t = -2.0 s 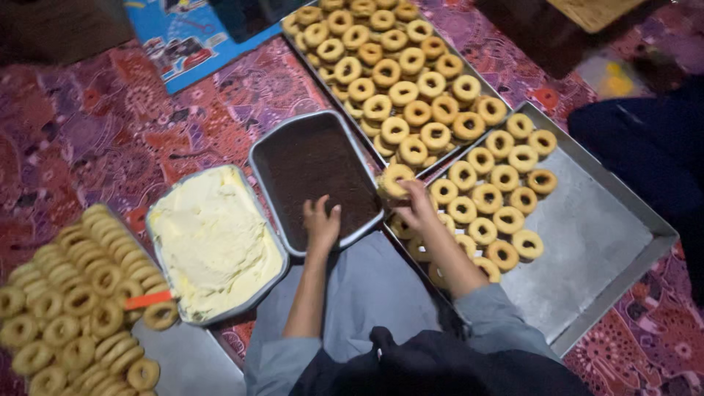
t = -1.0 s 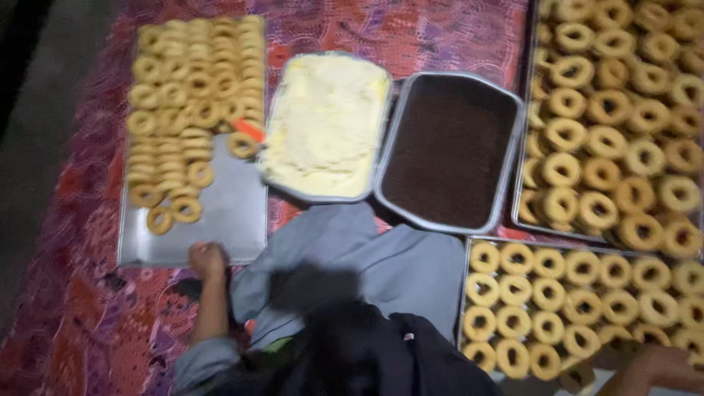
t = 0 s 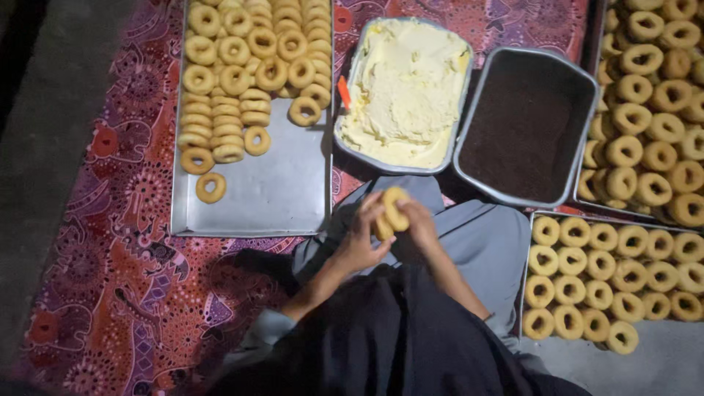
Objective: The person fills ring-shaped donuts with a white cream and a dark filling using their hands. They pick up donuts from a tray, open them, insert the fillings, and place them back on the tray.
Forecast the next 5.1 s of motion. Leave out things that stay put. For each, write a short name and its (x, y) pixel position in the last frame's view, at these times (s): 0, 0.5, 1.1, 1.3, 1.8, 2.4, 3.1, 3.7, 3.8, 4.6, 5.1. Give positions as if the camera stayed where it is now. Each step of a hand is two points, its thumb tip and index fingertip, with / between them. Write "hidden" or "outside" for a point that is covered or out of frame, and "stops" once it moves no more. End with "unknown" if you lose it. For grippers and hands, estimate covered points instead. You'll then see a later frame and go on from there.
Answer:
ring donut: (396, 208) (377, 194) (386, 140) (396, 143) (385, 167) (444, 169) (533, 175) (611, 248) (669, 307) (658, 341) (658, 341)
ring donut: (382, 224) (372, 214) (373, 171) (374, 172) (382, 178) (431, 173) (513, 171) (609, 256) (656, 311) hidden hidden
ring donut: (210, 187) (210, 187) (210, 187) (210, 187) (210, 187) (210, 187) (210, 187) (210, 187) (210, 187) (210, 187) (219, 167)
left hand: (387, 235)/(378, 205) (360, 202)/(376, 188) (350, 162)/(369, 154) (351, 165)/(370, 156) (361, 168)/(381, 158) (407, 173)/(421, 164) (500, 165)/(507, 168) (506, 175)/(504, 168) (474, 172)/(474, 165) (241, 194)/(238, 208) (210, 143)/(188, 158)
right hand: (403, 203)/(398, 200) (388, 210)/(385, 189) (395, 154)/(391, 140) (400, 151)/(398, 138) (412, 171)/(413, 159) (463, 182)/(465, 172) (554, 186)/(555, 171) (626, 259)/(623, 251) (672, 314)/(672, 311) (693, 350)/outside (642, 294)/(652, 299)

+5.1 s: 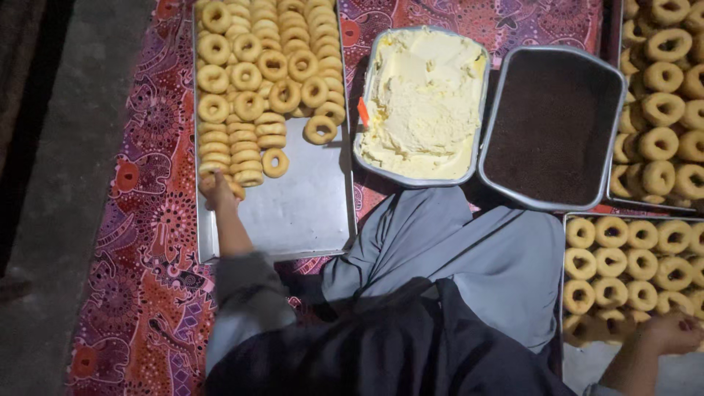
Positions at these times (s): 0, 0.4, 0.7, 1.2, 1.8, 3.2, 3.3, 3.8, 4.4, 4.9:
ring donut: (231, 189) (303, 218) (435, 201) (427, 132) (429, 138) (563, 189) (570, 179) (587, 209) (582, 376) (580, 371)
ring donut: (210, 184) (287, 213) (407, 235) (381, 204) (394, 183) (523, 171) (517, 173) (567, 205) hidden hidden
left hand: (219, 167)/(200, 184) (299, 214)/(289, 209) (402, 219)/(396, 212) (359, 191)/(377, 190) (375, 175)/(393, 166) (519, 171)/(516, 172) (504, 166)/(512, 169) (515, 182)/(518, 179) (346, 223)/(337, 216) (303, 262)/(300, 264)
right hand: (690, 299)/(701, 304) (494, 222)/(491, 211) (433, 202)/(430, 201) (425, 154)/(421, 141) (425, 168)/(420, 152) (577, 192)/(568, 180) (575, 188)/(574, 174) (577, 230)/(593, 215) (589, 373)/(583, 369) (643, 373)/(664, 380)

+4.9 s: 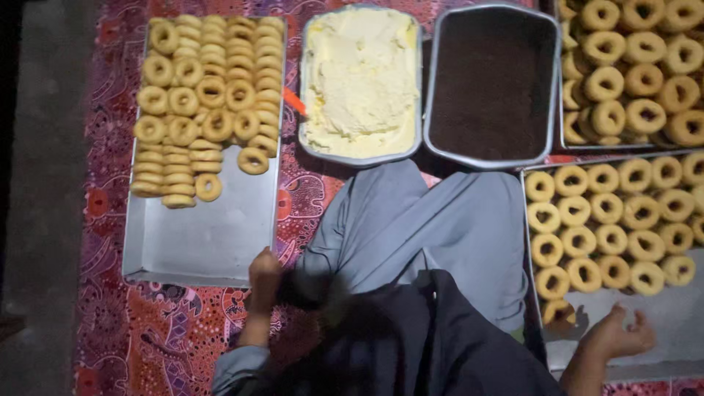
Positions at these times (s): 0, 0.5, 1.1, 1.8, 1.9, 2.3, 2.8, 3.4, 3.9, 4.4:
ring donut: (245, 124) (245, 124) (248, 119) (336, 183) (327, 177) (314, 142) (323, 139) (495, 138) (525, 114) (660, 188)
ring donut: (217, 124) (217, 124) (228, 121) (326, 178) (320, 170) (318, 163) (325, 158) (458, 133) (486, 128) (650, 195)
left hand: (276, 252)/(274, 255) (235, 147)/(232, 144) (253, 119)/(239, 130) (330, 175)/(327, 174) (318, 168)/(323, 167) (303, 158)/(322, 145) (309, 157)/(328, 143) (446, 141)/(444, 138) (463, 128)/(477, 125) (468, 135)/(463, 114)
right hand: (619, 305)/(640, 308) (607, 239)/(625, 231) (554, 204)/(568, 197) (350, 198)/(349, 174) (342, 196)/(342, 170) (340, 152)/(334, 137) (348, 158)/(341, 143) (492, 139)/(497, 133) (516, 139)/(525, 121) (632, 198)/(646, 193)

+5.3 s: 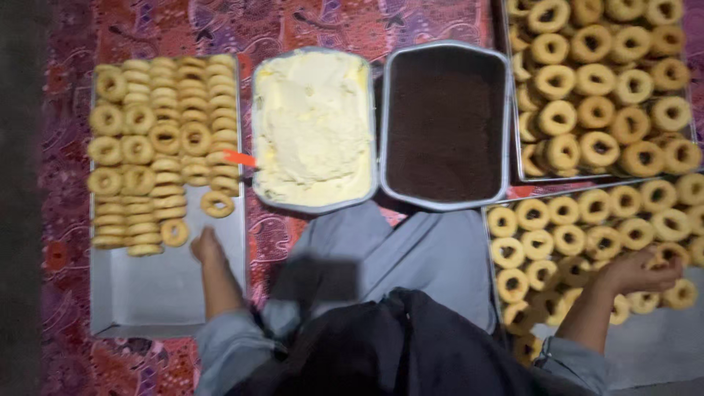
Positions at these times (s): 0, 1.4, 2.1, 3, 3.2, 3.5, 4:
ring donut: (217, 204) (339, 222) (330, 141) (446, 171) (473, 165) (460, 152) (552, 186)
ring donut: hidden (316, 241) (301, 199) (411, 178) (437, 175) (437, 160) (544, 196)
left hand: (210, 219)/(211, 229) (296, 225)/(318, 212) (278, 202)/(297, 189) (409, 179)/(414, 176) (434, 176)/(431, 172) (423, 157)/(437, 154) (453, 164)/(445, 147)
right hand: (663, 244)/(699, 251) (334, 245)/(337, 225) (315, 173)/(310, 167) (445, 173)/(450, 164) (489, 167)/(482, 160) (473, 171)/(475, 155) (561, 202)/(561, 195)

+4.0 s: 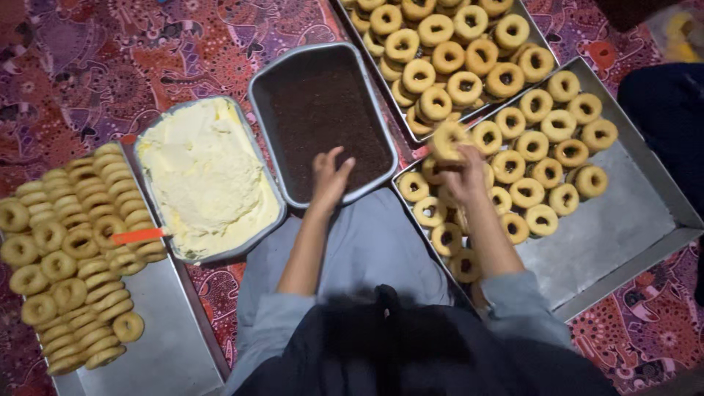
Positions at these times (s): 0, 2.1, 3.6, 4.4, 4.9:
ring donut: (129, 327) (274, 254) (217, 236) (211, 257) (221, 204)
ring donut: (106, 356) (241, 289) (223, 261) (218, 269) (217, 256)
left hand: (351, 160)/(340, 147) (238, 289)/(237, 275) (209, 270)/(223, 249) (205, 268)/(215, 247) (206, 266)/(217, 245)
right hand: (460, 153)/(460, 147) (276, 251)/(274, 237) (211, 250)/(199, 237) (220, 252)/(208, 243) (222, 227)/(211, 220)

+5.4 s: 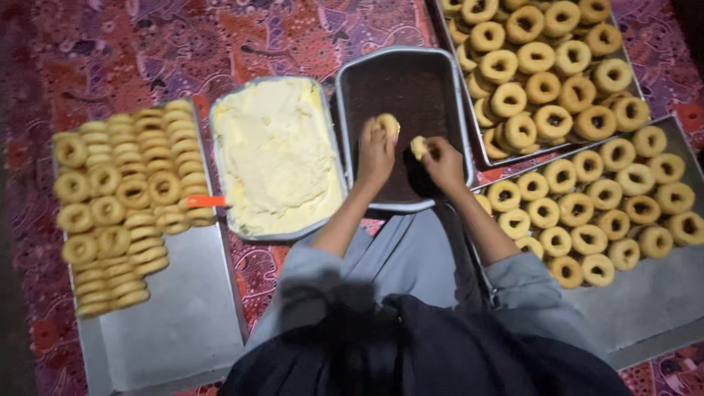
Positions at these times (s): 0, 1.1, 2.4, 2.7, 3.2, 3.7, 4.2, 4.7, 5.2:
ring donut: (419, 147) (569, 252) (519, 363) (519, 363) (519, 363) hidden hidden hidden hidden
ring donut: (386, 128) (554, 237) hidden hidden hidden hidden hidden hidden hidden
ring donut: (200, 216) (200, 216) (201, 206) (191, 195) (255, 272) (288, 277) (270, 251) (275, 248) (286, 239)
ring donut: hidden hidden (201, 188) (198, 178) (253, 265) (306, 248) (276, 188) (271, 218) (312, 217)
left hand: (390, 139)/(384, 134) (331, 200)/(335, 189) (208, 193)/(179, 183) (213, 181)/(205, 196) (250, 285)/(253, 257) (281, 275)/(289, 255) (257, 253)/(273, 235) (259, 248)/(275, 228) (275, 240)/(288, 221)
right hand: (428, 154)/(427, 146) (568, 258)/(572, 253) (544, 304)/(577, 292) (504, 272)/(524, 256) (313, 262)/(307, 245) (315, 244)/(309, 227) (282, 214)/(274, 205) (281, 227)/(270, 215) (320, 244)/(304, 234)

